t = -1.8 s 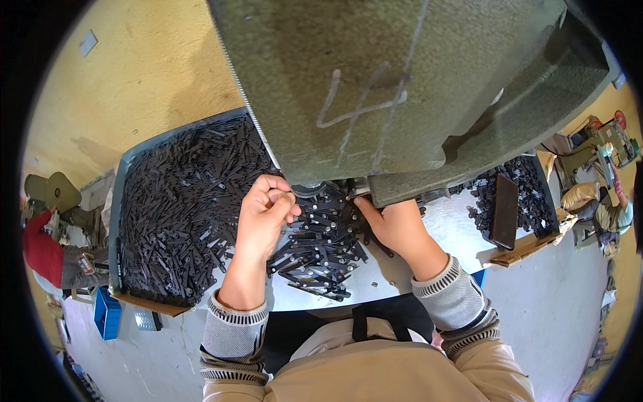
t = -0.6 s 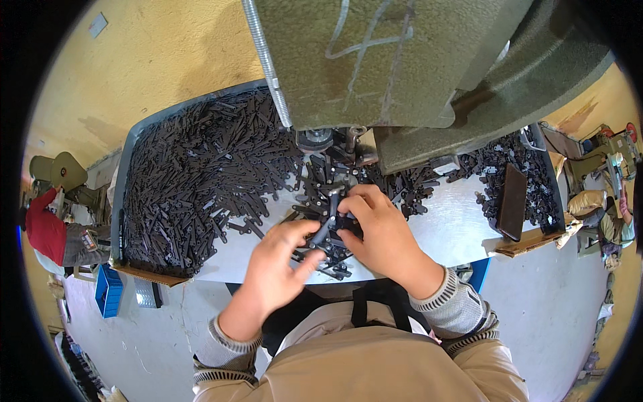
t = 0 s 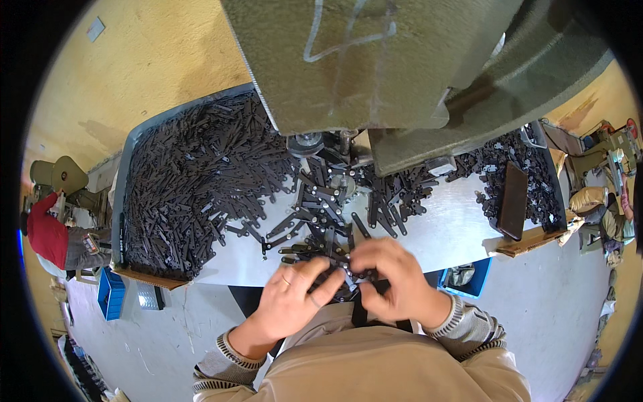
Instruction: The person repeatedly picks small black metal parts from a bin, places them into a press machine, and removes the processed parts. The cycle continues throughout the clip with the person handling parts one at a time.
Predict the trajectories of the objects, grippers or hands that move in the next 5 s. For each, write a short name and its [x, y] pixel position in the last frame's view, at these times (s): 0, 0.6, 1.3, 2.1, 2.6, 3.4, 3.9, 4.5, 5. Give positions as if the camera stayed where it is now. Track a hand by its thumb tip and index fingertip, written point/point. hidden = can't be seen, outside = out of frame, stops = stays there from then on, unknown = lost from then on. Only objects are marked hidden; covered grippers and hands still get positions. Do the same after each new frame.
dark smartphone: [512, 200] [512, 200] [512, 200] [512, 200] [512, 200] [510, 193] [520, 133] [535, 133] [536, 136]
bunch of riveted black metal links: [340, 273] [343, 288] hidden hidden hidden hidden hidden hidden hidden
bunch of riveted black metal links: [320, 204] [320, 204] [311, 231] [288, 235] [312, 302] hidden hidden hidden hidden
left hand: [325, 294]/[344, 271] [319, 299]/[330, 290] [304, 236]/[307, 189] [270, 258]/[268, 248] [300, 316]/[296, 303] [455, 251]/[457, 237] [469, 244]/[472, 231] [490, 223]/[497, 207] [505, 221]/[509, 187]
right hand: [364, 279]/[356, 261] [367, 316]/[361, 307] [338, 265]/[333, 249] [323, 238]/[311, 213] [345, 322]/[326, 304] [494, 213]/[522, 196] [510, 157]/[534, 135] [528, 154]/[538, 144] [510, 178]/[514, 175]

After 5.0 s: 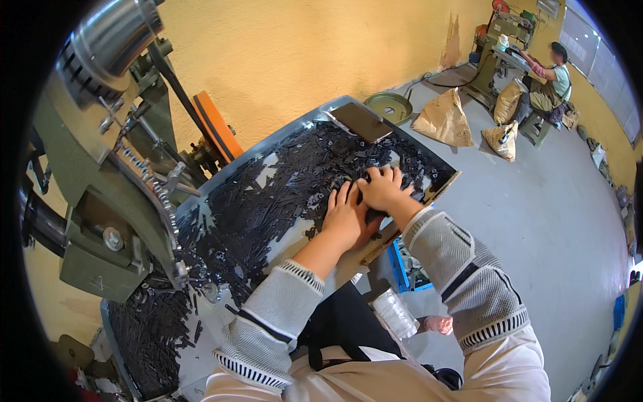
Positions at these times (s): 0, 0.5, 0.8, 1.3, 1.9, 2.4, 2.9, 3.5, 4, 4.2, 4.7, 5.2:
heap of small black metal brackets: [370, 204] [299, 259] [283, 272] [246, 294] [259, 290] stops
left hand: [380, 220]/[366, 188] [302, 287]/[297, 256] [270, 326]/[257, 307] [255, 324]/[249, 315] [207, 322]/[200, 316] [167, 283]/[168, 283] [194, 296]/[192, 298] [251, 302]/[238, 287] [266, 320]/[242, 296] [276, 322]/[269, 301] [236, 317]/[230, 299] [204, 298]/[201, 290]
right hand: [359, 181]/[369, 171] [292, 233]/[309, 208] [283, 284]/[284, 257] [268, 308]/[258, 296] [235, 255]/[247, 225] [237, 230]/[242, 222] [231, 201]/[226, 210] [229, 224]/[228, 224] [224, 219]/[224, 220] [221, 220]/[223, 225] [222, 224]/[223, 226] [226, 234]/[222, 231]

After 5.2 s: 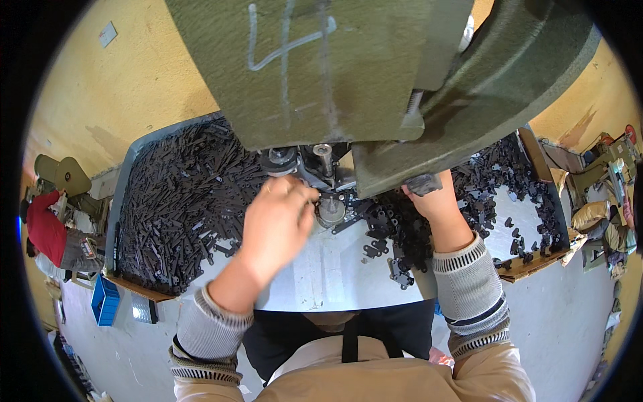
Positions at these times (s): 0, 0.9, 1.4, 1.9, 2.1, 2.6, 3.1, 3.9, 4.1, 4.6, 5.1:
flat black metal strip: hidden hidden hidden hidden hidden [298, 209] [321, 194] [326, 204] [333, 202] [337, 205] [297, 190]
left hand: [308, 212]/[311, 200] [307, 187]/[303, 180] [281, 227]/[282, 215] [260, 219]/[252, 219] [268, 223]/[262, 223] [290, 214]/[288, 211] [308, 191]/[307, 189] [312, 198]/[311, 202] [314, 198]/[312, 203] [313, 199]/[312, 205] [261, 177]/[265, 173]
right hand: [399, 161]/[394, 154] [406, 153]/[395, 158] [390, 161]/[380, 165] [398, 166]/[387, 169] [405, 161]/[391, 167] [383, 185]/[375, 177] [360, 197]/[362, 211] [365, 202]/[363, 199] [379, 252]/[383, 240] [379, 244]/[382, 236] [341, 197]/[348, 182]

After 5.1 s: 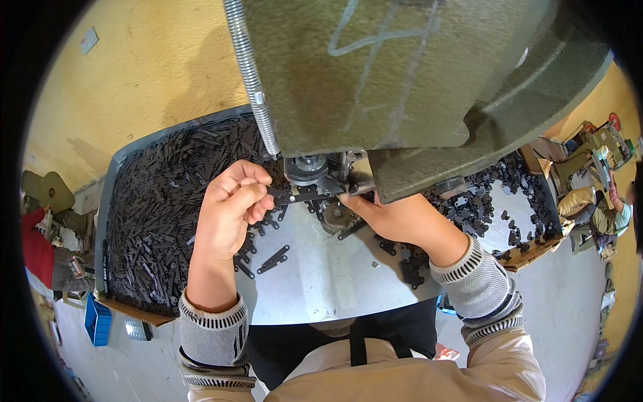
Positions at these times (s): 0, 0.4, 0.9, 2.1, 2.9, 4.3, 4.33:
flat black metal strip: [304, 197] [323, 207] [323, 207] hidden hidden hidden hidden
flat black metal strip: hidden hidden hidden [336, 200] [334, 208] [315, 204] [315, 204]
left hand: [261, 184]/[265, 180] [281, 193]/[285, 189] [281, 234]/[276, 227] [320, 195]/[313, 201] [316, 206]/[313, 209] unknown
right hand: [346, 201]/[352, 185] [356, 199]/[359, 190] [379, 209]/[373, 216] [367, 205]/[362, 204] [375, 216]/[376, 214] [345, 201]/[355, 193] [344, 204]/[353, 195]

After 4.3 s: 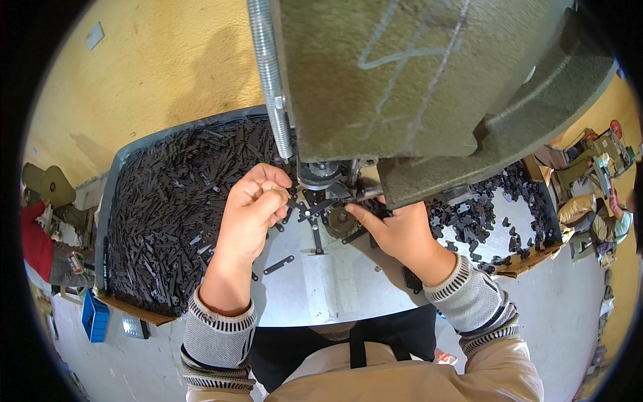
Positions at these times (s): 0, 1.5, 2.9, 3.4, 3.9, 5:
flat black metal strip: [278, 264] [294, 259] [333, 211] [343, 213] [346, 211] [303, 234]
right hand: [349, 208]/[358, 200] [383, 201]/[379, 200] [372, 217]/[374, 223] [372, 250]/[384, 239] [376, 255]/[382, 246] [358, 213]/[359, 207]

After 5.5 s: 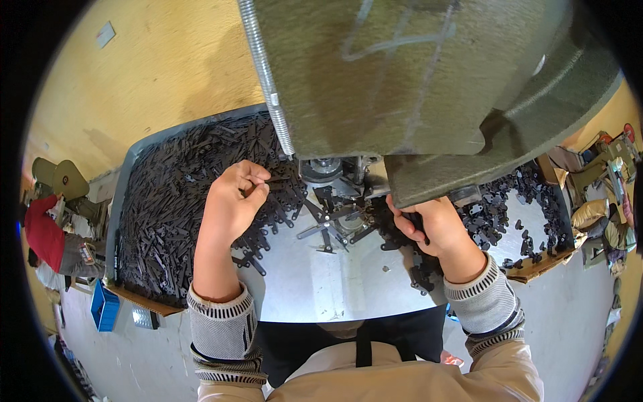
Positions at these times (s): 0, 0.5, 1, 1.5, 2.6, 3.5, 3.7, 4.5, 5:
flat black metal strip: [275, 180] [292, 192] [347, 202] [346, 205] [326, 207] [336, 209] hidden hidden hidden
flat black metal strip: hidden hidden hidden hidden hidden hidden [268, 183] [346, 205] [354, 211]
left hand: [266, 190]/[269, 187] [283, 193]/[286, 188] [336, 203]/[336, 209] [334, 209]/[335, 214] [289, 183]/[293, 181] [271, 182]/[271, 173] [272, 181]/[270, 177] [338, 211]/[337, 214] [331, 210]/[328, 212]
right hand: [400, 203]/[394, 203] [381, 208]/[381, 217] [374, 210]/[377, 222] [361, 213]/[368, 216] [357, 217]/[361, 202] [392, 211]/[388, 211] [385, 213]/[382, 210] [366, 220]/[364, 204] [402, 219]/[404, 209]

